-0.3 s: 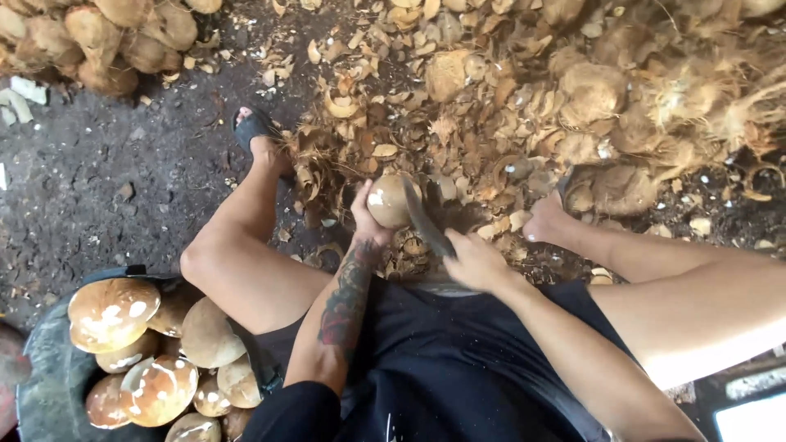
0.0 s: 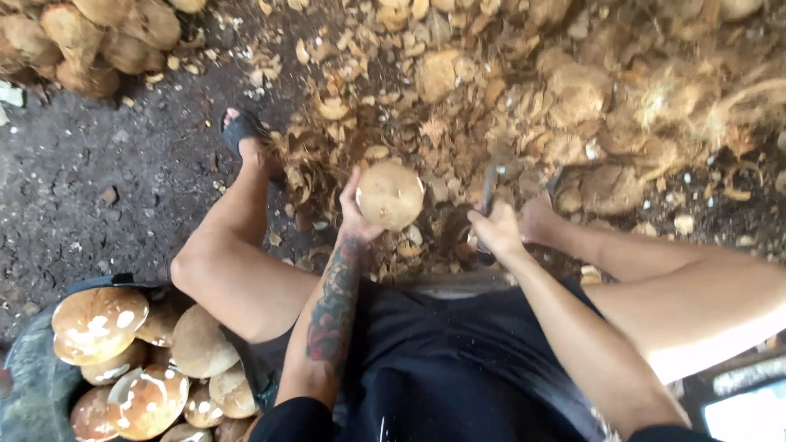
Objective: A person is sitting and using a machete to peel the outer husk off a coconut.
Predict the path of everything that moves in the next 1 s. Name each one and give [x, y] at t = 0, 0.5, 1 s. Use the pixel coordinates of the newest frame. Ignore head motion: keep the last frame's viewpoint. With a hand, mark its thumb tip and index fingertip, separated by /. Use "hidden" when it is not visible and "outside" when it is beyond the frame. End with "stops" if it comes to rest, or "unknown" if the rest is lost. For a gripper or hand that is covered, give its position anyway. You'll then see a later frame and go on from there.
round shelled brown coconut: [391, 196] [403, 207] [394, 204]
dark curved machete: [488, 199] [487, 161] [493, 86]
left hand: [358, 168]/[395, 159] [391, 182]/[404, 186] [379, 177]/[397, 186]
right hand: [473, 216]/[474, 217] [470, 202]/[482, 194] [483, 122]/[499, 104]

